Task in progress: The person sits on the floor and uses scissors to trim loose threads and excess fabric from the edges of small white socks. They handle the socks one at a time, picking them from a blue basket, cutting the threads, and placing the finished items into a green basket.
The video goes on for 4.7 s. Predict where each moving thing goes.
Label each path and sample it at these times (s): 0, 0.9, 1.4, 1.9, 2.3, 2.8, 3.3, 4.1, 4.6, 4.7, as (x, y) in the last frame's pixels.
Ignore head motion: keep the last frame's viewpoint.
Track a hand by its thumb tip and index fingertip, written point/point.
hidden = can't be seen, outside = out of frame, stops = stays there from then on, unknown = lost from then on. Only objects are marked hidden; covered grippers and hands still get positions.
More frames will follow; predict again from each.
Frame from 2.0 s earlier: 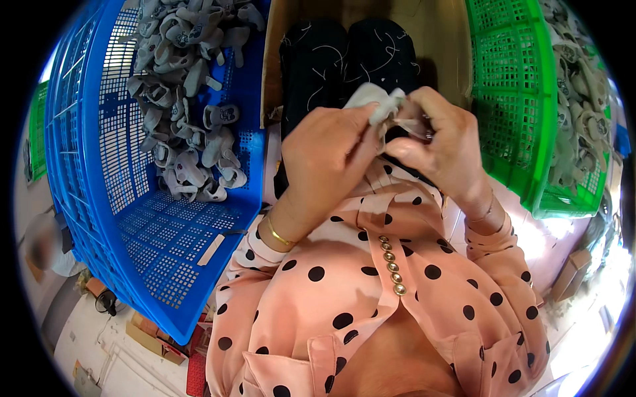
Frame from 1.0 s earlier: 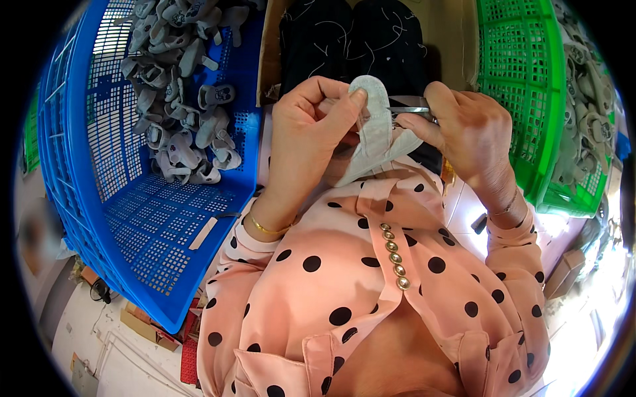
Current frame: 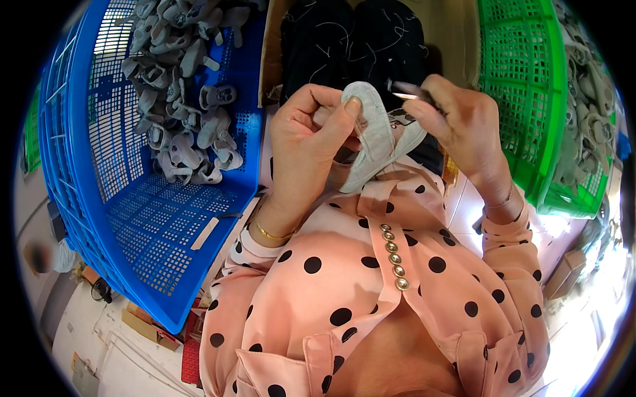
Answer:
small metal thread scissors: (412, 92) (412, 103) (402, 113) (409, 101) (434, 66) (407, 114) (403, 104) (395, 100) (397, 94) (395, 92)
left hand: (355, 103)/(354, 105) (352, 106)/(351, 113) (358, 109)/(356, 114) (359, 113)/(357, 119) (364, 113)/(360, 120) (368, 108)/(371, 108) (359, 126)/(365, 118) (360, 125)/(361, 106) (369, 110)/(359, 109) (369, 108)/(360, 109)
right hand: (396, 119)/(430, 106) (397, 113)/(426, 95) (392, 125)/(431, 119) (395, 120)/(426, 115) (416, 83)/(427, 73) (382, 120)/(387, 122) (377, 110)/(381, 119) (374, 102)/(384, 111) (380, 97)/(376, 105) (379, 97)/(380, 108)

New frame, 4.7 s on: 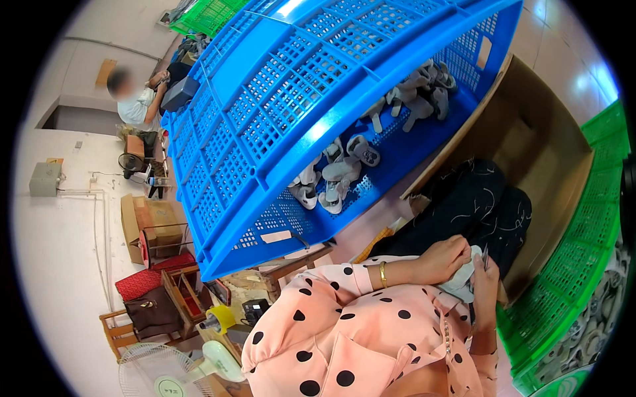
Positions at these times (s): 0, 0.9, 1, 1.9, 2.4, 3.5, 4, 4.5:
small metal thread scissors: (486, 258) (474, 266) (473, 266) (475, 267) (485, 265) (494, 251) (488, 252) (470, 272)
left hand: (468, 259)/(462, 255) (463, 247)/(461, 250) (463, 248)/(462, 250) (462, 265)/(466, 263) (460, 265)/(464, 264) (459, 258)/(462, 253) (458, 266)/(458, 258) (457, 260)/(452, 257)
right hand: (476, 255)/(471, 261) (466, 268)/(484, 280) (466, 268)/(483, 281) (466, 270)/(485, 280) (476, 261)/(481, 274) (482, 250)/(475, 263) (478, 248)/(475, 258) (463, 275)/(482, 284)

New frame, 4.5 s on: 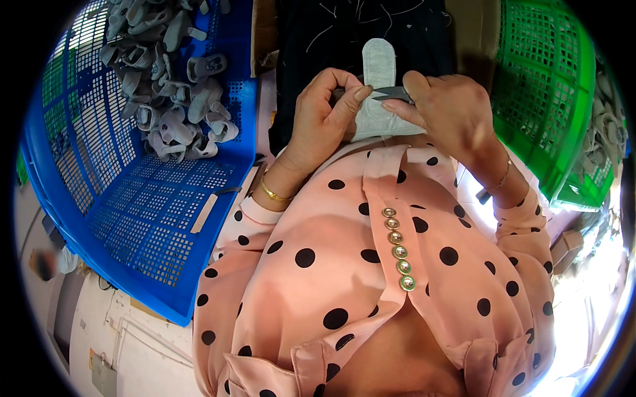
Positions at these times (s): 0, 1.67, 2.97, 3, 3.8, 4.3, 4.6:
small white fabric baby shoe with strap: (378, 107) (375, 46) (358, 98) (359, 97) (354, 105) (360, 102) (360, 103)
small metal thread scissors: (397, 94) hidden (404, 55) (401, 60) (384, 66) (386, 83) (381, 85)
left hand: (365, 92)/(357, 92) (383, 91)/(377, 79) (334, 97)/(332, 99) (334, 99)/(327, 99) (347, 97)/(350, 85) (348, 91)/(348, 83) (347, 89)/(347, 83)
right hand: (390, 105)/(428, 100) (419, 22)/(404, 10) (389, 64)/(399, 41) (384, 66)/(394, 41) (367, 79)/(378, 47) (381, 96)/(410, 79) (392, 100)/(408, 82)

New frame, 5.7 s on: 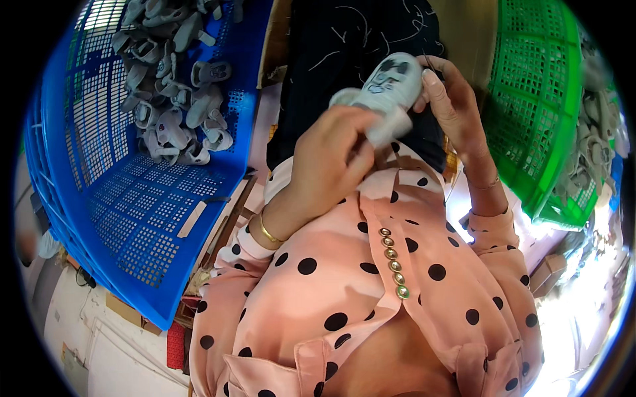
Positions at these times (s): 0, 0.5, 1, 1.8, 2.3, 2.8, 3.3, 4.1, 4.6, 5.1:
small white fabric baby shoe with strap: (386, 97) (387, 110) (379, 118) (384, 141) (376, 170) (372, 167) (367, 166) (369, 163) (368, 165) (381, 159)
small metal thread scissors: (433, 71) (447, 91) (442, 119) (455, 125) (407, 123) (395, 143) (385, 142) (392, 134) (386, 138) (408, 127)
left hand: (373, 146)/(375, 123) (356, 151)/(372, 131) (393, 159)/(400, 142) (354, 143)/(363, 129) (364, 154)/(368, 148) (352, 148)/(362, 144) (352, 150)/(361, 144) (353, 146)/(363, 141) (356, 146)/(366, 141) (363, 150)/(367, 138)
right hand: (417, 75)/(415, 67) (424, 97)/(416, 88) (414, 124)/(413, 104) (422, 128)/(429, 105) (381, 145)/(381, 143) (385, 162)/(410, 140) (381, 152)/(410, 143) (384, 147)/(411, 136) (382, 148)/(412, 141) (384, 139)/(385, 133)

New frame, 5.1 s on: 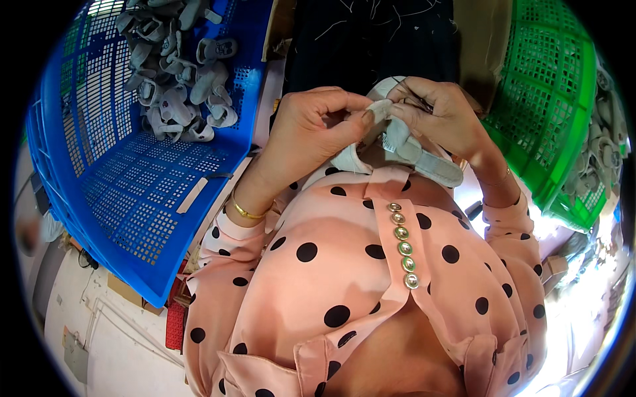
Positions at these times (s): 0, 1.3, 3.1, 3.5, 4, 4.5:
small white fabric baby shoe with strap: (388, 131) (401, 124) (391, 133) (382, 130) stops
small metal thread scissors: (417, 100) (437, 98) (415, 96) (412, 86) (407, 92) (406, 86)
left hand: (368, 119)/(374, 108) (386, 101)/(383, 104) (363, 119)/(366, 107) (335, 74)/(335, 66) (363, 99)/(359, 91) (349, 86)/(348, 74)
right hand: (391, 110)/(393, 106) (417, 114)/(424, 103) (396, 106)/(410, 111) (399, 102)/(412, 108) stops

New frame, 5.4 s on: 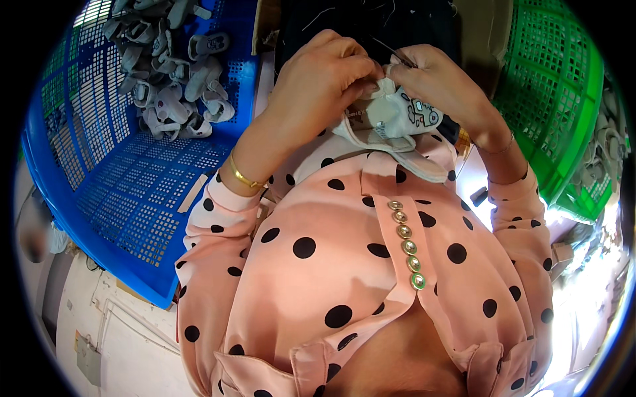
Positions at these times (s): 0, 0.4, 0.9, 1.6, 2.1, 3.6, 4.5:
small white fabric baby shoe with strap: (390, 113) (389, 110) (391, 101) (394, 106) (387, 105) (365, 119) (375, 124)
small metal thread scissors: (399, 56) (403, 57) (420, 57) (409, 61) (415, 61) (382, 84) (394, 89)
left hand: (366, 88)/(374, 75) (370, 80)/(376, 72) (367, 76)/(374, 55) (372, 87)/(371, 76) (351, 52)/(346, 20) (347, 93)/(356, 88) (352, 97)/(361, 95)
right hand: (391, 74)/(397, 84) (390, 71)/(393, 81) (399, 62)/(406, 78) (395, 67)/(403, 79) (395, 68)/(404, 83) (373, 88)/(405, 81) (387, 102)/(425, 90)

